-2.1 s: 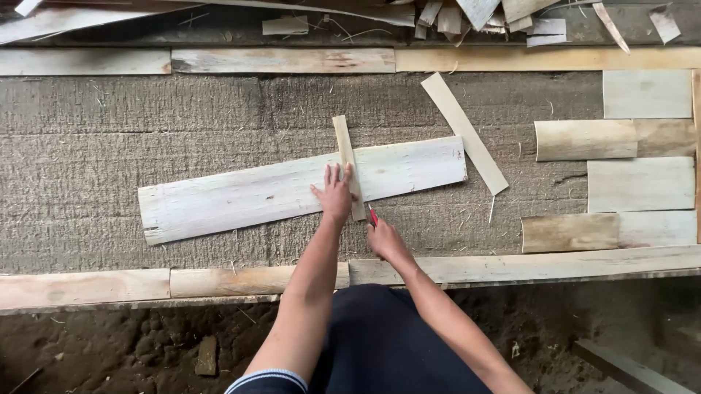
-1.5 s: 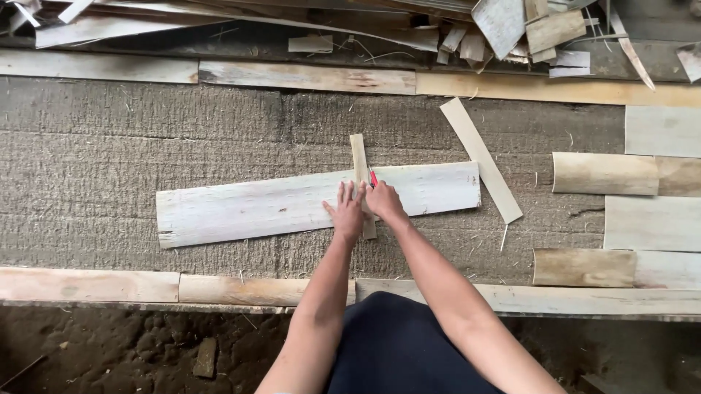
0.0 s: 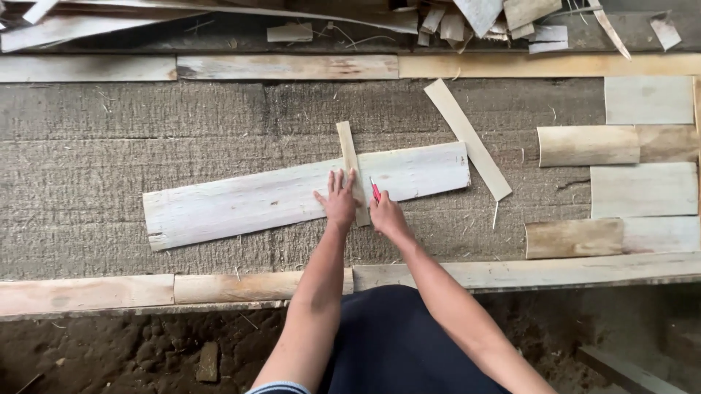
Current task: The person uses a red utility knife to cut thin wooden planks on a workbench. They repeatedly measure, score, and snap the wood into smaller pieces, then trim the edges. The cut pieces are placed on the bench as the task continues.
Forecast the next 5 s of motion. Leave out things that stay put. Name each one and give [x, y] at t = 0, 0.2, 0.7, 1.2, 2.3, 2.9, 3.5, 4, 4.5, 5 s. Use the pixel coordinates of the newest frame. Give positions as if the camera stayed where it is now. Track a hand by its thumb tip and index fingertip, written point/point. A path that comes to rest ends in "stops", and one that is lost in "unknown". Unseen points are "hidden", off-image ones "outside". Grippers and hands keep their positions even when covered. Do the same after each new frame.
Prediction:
red utility knife: [376, 192] [369, 170] [361, 166] [367, 198] [370, 172] [363, 169] [373, 222] [391, 236] [385, 233] [378, 236]
narrow wooden strip: [353, 173] [353, 172] [352, 171] [351, 170] [354, 173] [354, 171] [352, 173] [352, 171] [362, 166] [349, 111]
left hand: [360, 205]/[354, 170] [360, 204]/[354, 171] [360, 204]/[355, 172] [357, 203]/[354, 171] [362, 206]/[355, 171] [358, 203]/[355, 171] [360, 204]/[353, 171] [367, 201]/[345, 179] [351, 200]/[343, 186] [340, 151]/[331, 127]
right hand: [371, 201]/[375, 207] [364, 180]/[369, 181] [351, 175]/[358, 178] [358, 207]/[366, 209] [364, 182]/[371, 185] [353, 175]/[361, 180] [365, 232]/[374, 231] [391, 256]/[395, 242] [400, 248]/[393, 230] [391, 246]/[385, 232]

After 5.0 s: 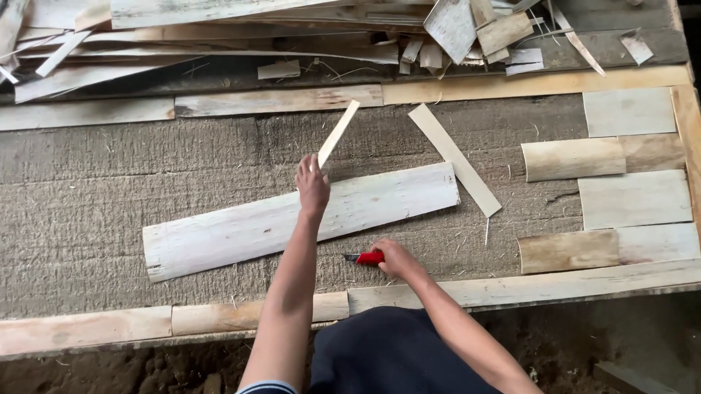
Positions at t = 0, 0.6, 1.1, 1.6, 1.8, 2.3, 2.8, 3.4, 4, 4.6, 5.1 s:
long wide pale wooden plank: [299, 220] [303, 219] [314, 222] [342, 237] [342, 245] [343, 247] [333, 244] [330, 226] [326, 237] [322, 230] [312, 235]
left hand: [325, 178]/[315, 156] [348, 197]/[337, 183] [359, 181]/[347, 191] [397, 204]/[384, 214] [403, 208]/[390, 219] [409, 203]/[399, 214] [405, 207]/[392, 218] [368, 227]/[374, 226] [378, 255]/[371, 230] [332, 220]/[335, 197] [341, 222]/[338, 199]
right hand: [379, 268]/[372, 255] [387, 215]/[395, 223] [402, 225]/[402, 243] [415, 201]/[421, 205] [423, 204]/[429, 219] [423, 199]/[425, 219] [425, 235]/[433, 224] [406, 210]/[405, 214] [411, 231]/[403, 232] [387, 257]/[384, 248] [384, 262]/[381, 249]

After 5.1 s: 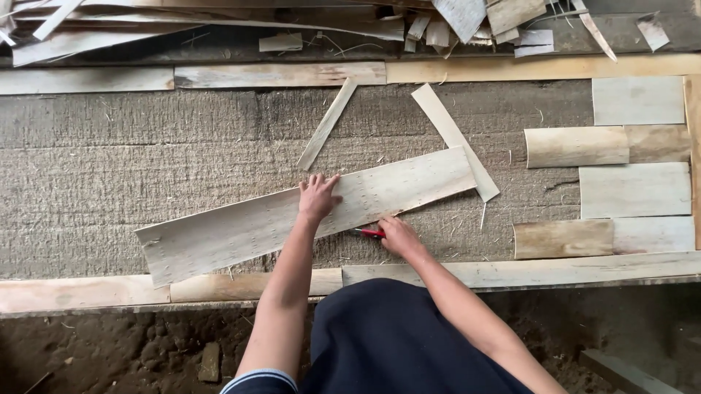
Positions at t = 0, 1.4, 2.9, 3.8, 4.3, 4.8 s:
red utility knife: [373, 233] [367, 181] [378, 228] [383, 246] stops
long wide pale wooden plank: [312, 212] [299, 217] [299, 217] [265, 217] [254, 209] [188, 194]
left hand: [341, 200]/[339, 177] [339, 196]/[336, 179] [337, 195]/[336, 179] [328, 186]/[321, 172] [320, 171]/[311, 167] [272, 143]/[261, 142]
right hand: [382, 242]/[380, 228] [373, 198]/[373, 194] [383, 249]/[382, 243] [375, 224]/[388, 226] [387, 179]/[382, 179] [374, 179]/[377, 183]

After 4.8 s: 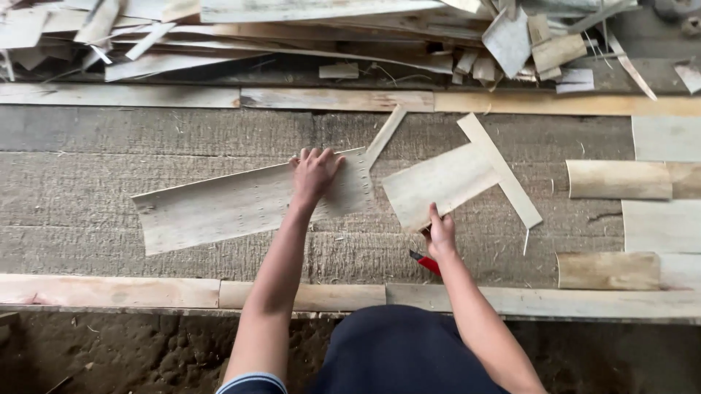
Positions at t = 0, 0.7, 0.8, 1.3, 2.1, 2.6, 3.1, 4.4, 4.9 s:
red utility knife: [427, 263] [427, 263] [427, 263] [428, 263] [503, 221] [516, 227] [516, 231] [504, 229] [446, 208]
long wide pale wooden plank: [254, 202] [239, 196] stops
wider pale wooden strip: [499, 170] [499, 170] [499, 170] [499, 170] [499, 170] [499, 170] [499, 170] [450, 174] [373, 150]
short rectangular wooden piece: [441, 186] [396, 199] [396, 200] [410, 183] [467, 205] [481, 209] [483, 217] [430, 216] [413, 220]
left hand: [344, 159]/[332, 157] [381, 205]/[374, 188] [382, 207]/[375, 192] [396, 203]/[384, 190] [455, 223]/[444, 209] [455, 217]/[449, 204] [471, 219]/[467, 207] [415, 223]/[410, 216] [400, 232]/[390, 222]
right hand: [430, 198]/[430, 202] [410, 219]/[411, 231] [419, 222]/[414, 234] [434, 281]/[437, 267] [494, 223]/[496, 222] [510, 227]/[510, 228] [514, 233]/[514, 231] [501, 237]/[516, 223] [441, 227]/[444, 208]

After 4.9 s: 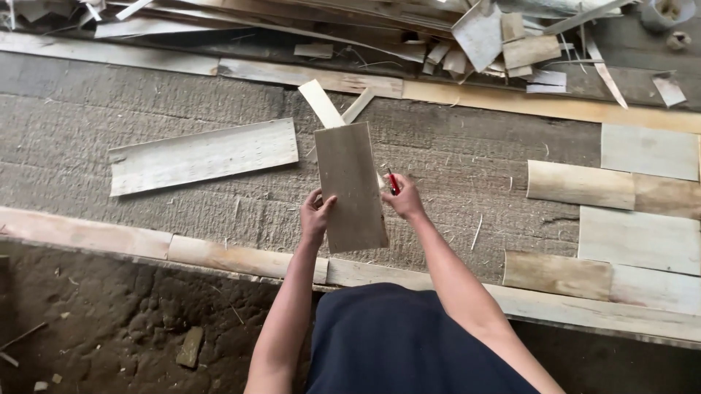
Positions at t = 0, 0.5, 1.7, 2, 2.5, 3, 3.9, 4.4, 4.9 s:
red utility knife: [393, 185] [427, 195] [424, 147] [421, 146] [420, 144] [420, 143] [425, 143] [423, 139] [423, 145]
wider pale wooden strip: [335, 124] [321, 131] stops
short rectangular wooden piece: [352, 187] [386, 183] [403, 184] stops
left hand: [336, 197]/[329, 187] [373, 194]/[359, 174] [405, 193]/[408, 158] stops
right hand: [379, 199]/[386, 181] [408, 195]/[414, 191] [419, 152]/[425, 159] [416, 152]/[422, 160] [415, 145]/[419, 157] [411, 149]/[423, 152] [420, 145]/[421, 153] [415, 143]/[420, 151] [416, 149]/[421, 156]

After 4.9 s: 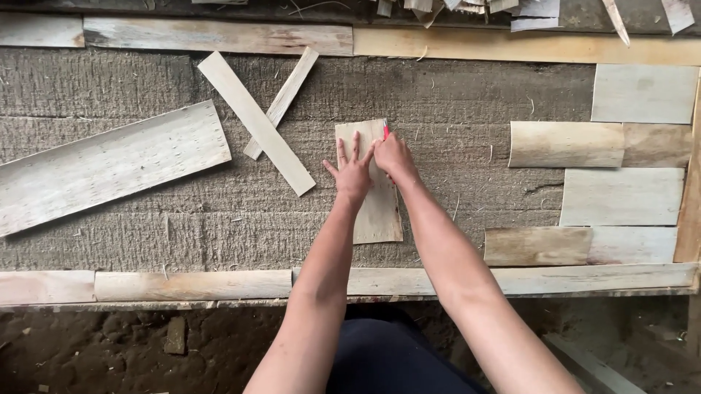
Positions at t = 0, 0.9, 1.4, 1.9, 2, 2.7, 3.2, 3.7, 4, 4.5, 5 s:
red utility knife: [387, 134] [391, 179] [391, 180] [393, 215] [393, 223] [400, 271] [413, 215] [341, 239] [392, 221] [384, 223] [468, 221]
short rectangular wooden piece: [370, 182] [370, 182] [370, 182] [370, 182] [370, 182] [364, 182] [363, 188] [363, 188] [359, 188] [357, 186] [351, 180]
thin wood sliver: hidden hidden hidden hidden hidden [399, 182] [398, 182] [303, 193] [227, 183] [231, 197] [231, 197]
left hand: [370, 186]/[374, 146] [370, 186]/[375, 144] [373, 201]/[377, 170] [374, 202]/[376, 170] [374, 203]/[375, 170] [375, 204]/[375, 170] [335, 242]/[336, 229] [319, 227]/[321, 224] [251, 217]/[239, 203] [345, 272]/[351, 236] [286, 212]/[289, 201]
right hand: [378, 141]/[385, 145] [385, 185]/[390, 190] [384, 188]/[390, 192] [383, 225]/[389, 228] [384, 232]/[388, 235] [393, 279]/[398, 280] [394, 230]/[410, 229] [321, 256]/[334, 249] [362, 235]/[385, 228] [364, 233]/[376, 238] [443, 211]/[448, 215]

